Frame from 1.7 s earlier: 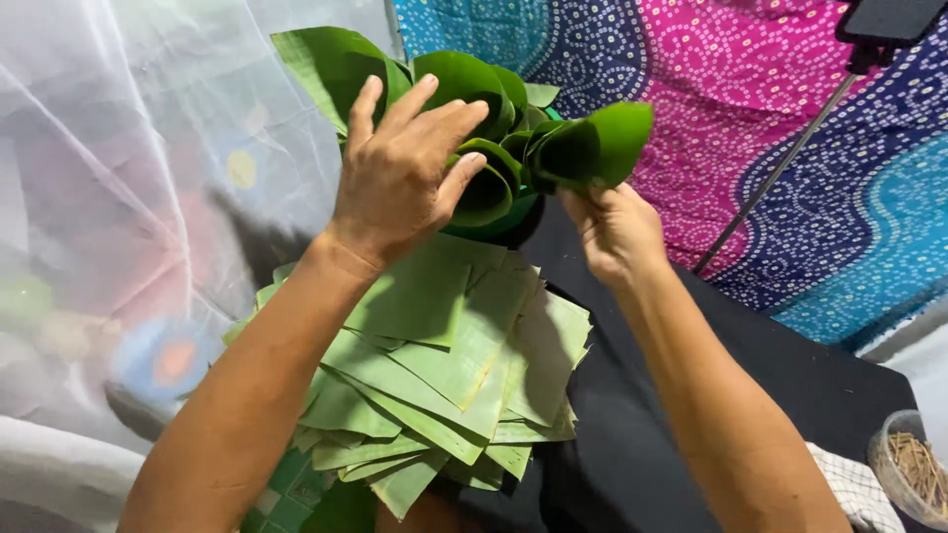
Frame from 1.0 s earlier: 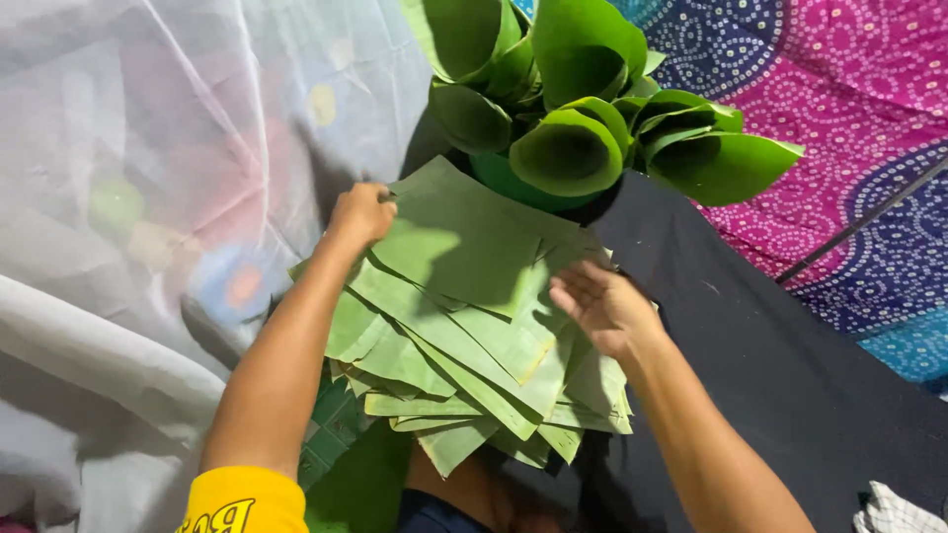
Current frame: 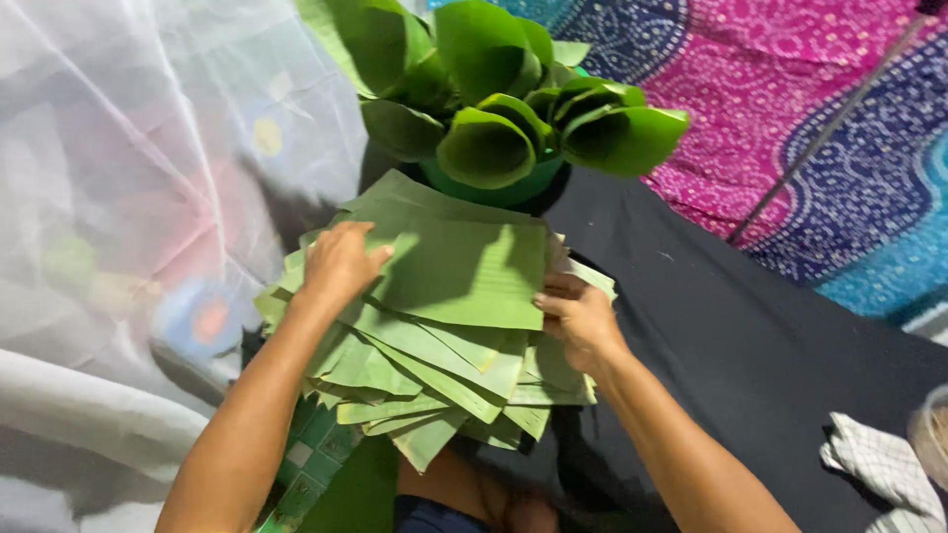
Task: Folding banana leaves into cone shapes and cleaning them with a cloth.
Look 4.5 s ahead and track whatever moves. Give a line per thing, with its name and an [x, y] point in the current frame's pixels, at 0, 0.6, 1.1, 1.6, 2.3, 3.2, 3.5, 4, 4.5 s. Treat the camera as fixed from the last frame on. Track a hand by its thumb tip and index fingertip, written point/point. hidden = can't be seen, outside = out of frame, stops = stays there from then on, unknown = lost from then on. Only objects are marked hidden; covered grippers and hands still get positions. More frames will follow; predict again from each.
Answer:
cut banana leaf sheet: [452, 271] [669, 328] [705, 335] [712, 356] [729, 370] [723, 393] [772, 383] [713, 346] [708, 348]
white checkered cloth: [886, 471] [886, 471] [886, 471] [886, 471] [886, 471] [886, 471] [886, 471] outside [902, 387]
left hand: [390, 251]/[369, 223] [608, 293]/[587, 261] [686, 340]/[684, 326] [694, 343]/[688, 320] [700, 355]/[708, 341] [705, 362]/[711, 356] [691, 313]/[715, 315] [678, 326]/[671, 310] [660, 320]/[658, 309]
right hand: [541, 296]/[542, 283] [751, 391]/[751, 377] [764, 410]/[765, 400] [784, 413]/[779, 396] [873, 417]/[807, 380] [810, 422]/[794, 387] [816, 416]/[825, 389] [824, 450]/[844, 431] [870, 408]/[875, 370]

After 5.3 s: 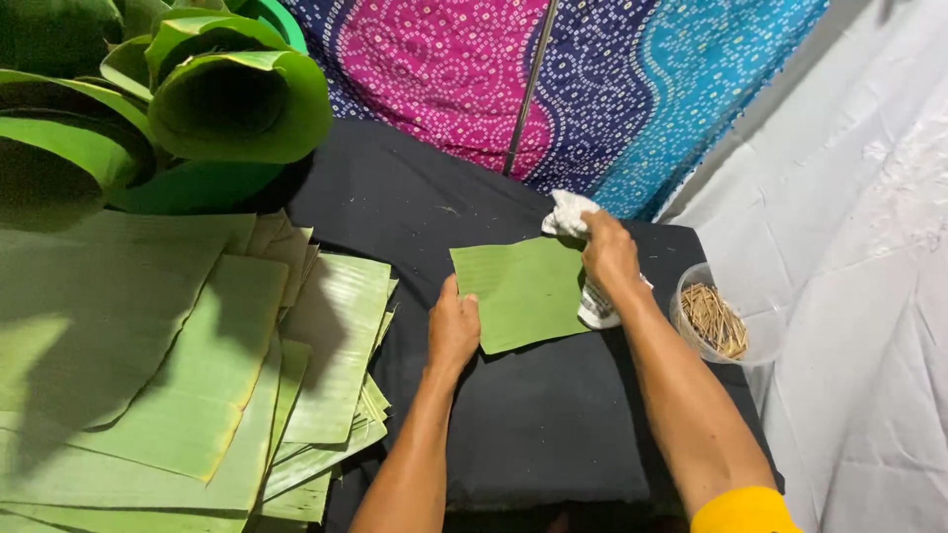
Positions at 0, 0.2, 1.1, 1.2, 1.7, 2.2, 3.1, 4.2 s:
cut banana leaf sheet: [521, 293] [566, 287] [557, 287] [571, 272] [545, 321] [549, 322] [549, 321] [565, 341]
white checkered cloth: [585, 252] [500, 278] [737, 204] [787, 214] [558, 299] [589, 282] [622, 354] [700, 407]
left hand: [469, 294]/[465, 272] [477, 295]/[473, 285] [467, 303]/[480, 296] [464, 315]/[487, 313] [473, 293]/[450, 266] [484, 312]/[447, 262] [481, 309]/[460, 267] [574, 429]/[565, 357]
right hand: [590, 236]/[580, 213] [518, 274]/[505, 244] [745, 212]/[752, 190] [798, 219]/[812, 190] [563, 284]/[562, 256] [575, 280]/[574, 254] [633, 354]/[623, 328] [628, 358]/[610, 345]

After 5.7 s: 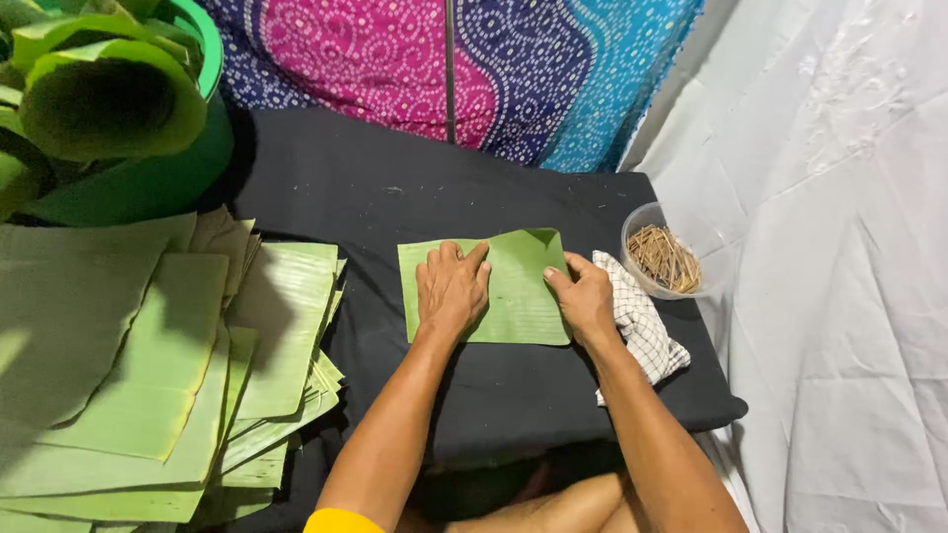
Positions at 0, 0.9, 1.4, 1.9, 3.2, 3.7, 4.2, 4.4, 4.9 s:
cut banana leaf sheet: [489, 289] [485, 297] [490, 299] [493, 299] [504, 319] [498, 318] stops
left hand: [486, 268]/[484, 246] [478, 254]/[470, 223] [484, 262]/[498, 251] [475, 254]/[486, 245] [469, 280]/[492, 259] [467, 282]/[487, 262] [465, 276]/[477, 254] [457, 287]/[474, 268] [470, 317]/[482, 278]
right hand: [548, 272]/[550, 258] [546, 301]/[521, 284] [549, 305]/[528, 285] [547, 323]/[555, 285] [563, 294]/[554, 311] [539, 290]/[539, 301] [527, 322]/[531, 327] [531, 327]/[535, 328] [543, 318]/[544, 322]

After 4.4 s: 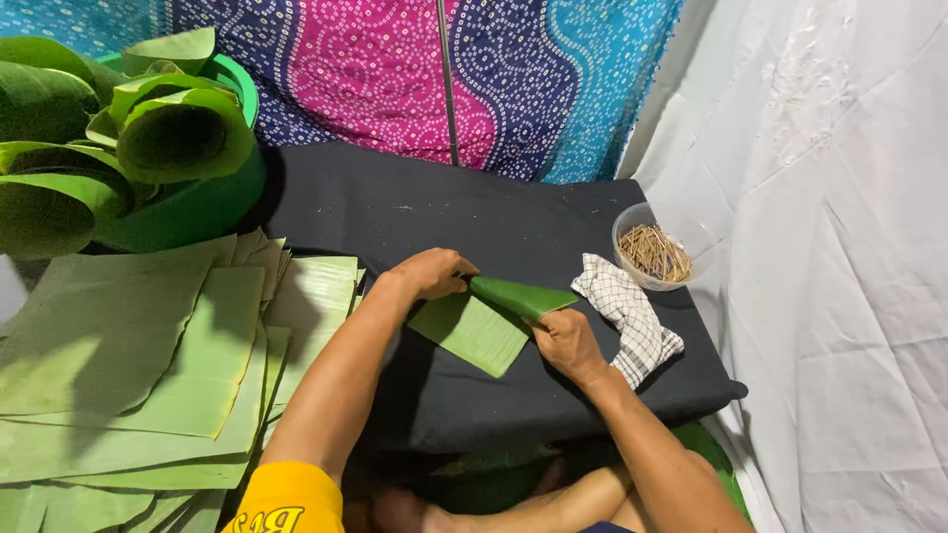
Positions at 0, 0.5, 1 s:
left hand: [462, 289]/[477, 271] [474, 314]/[484, 279] [493, 321]/[480, 311]
right hand: [530, 319]/[534, 320] [542, 312]/[543, 315] [541, 301]/[534, 296]

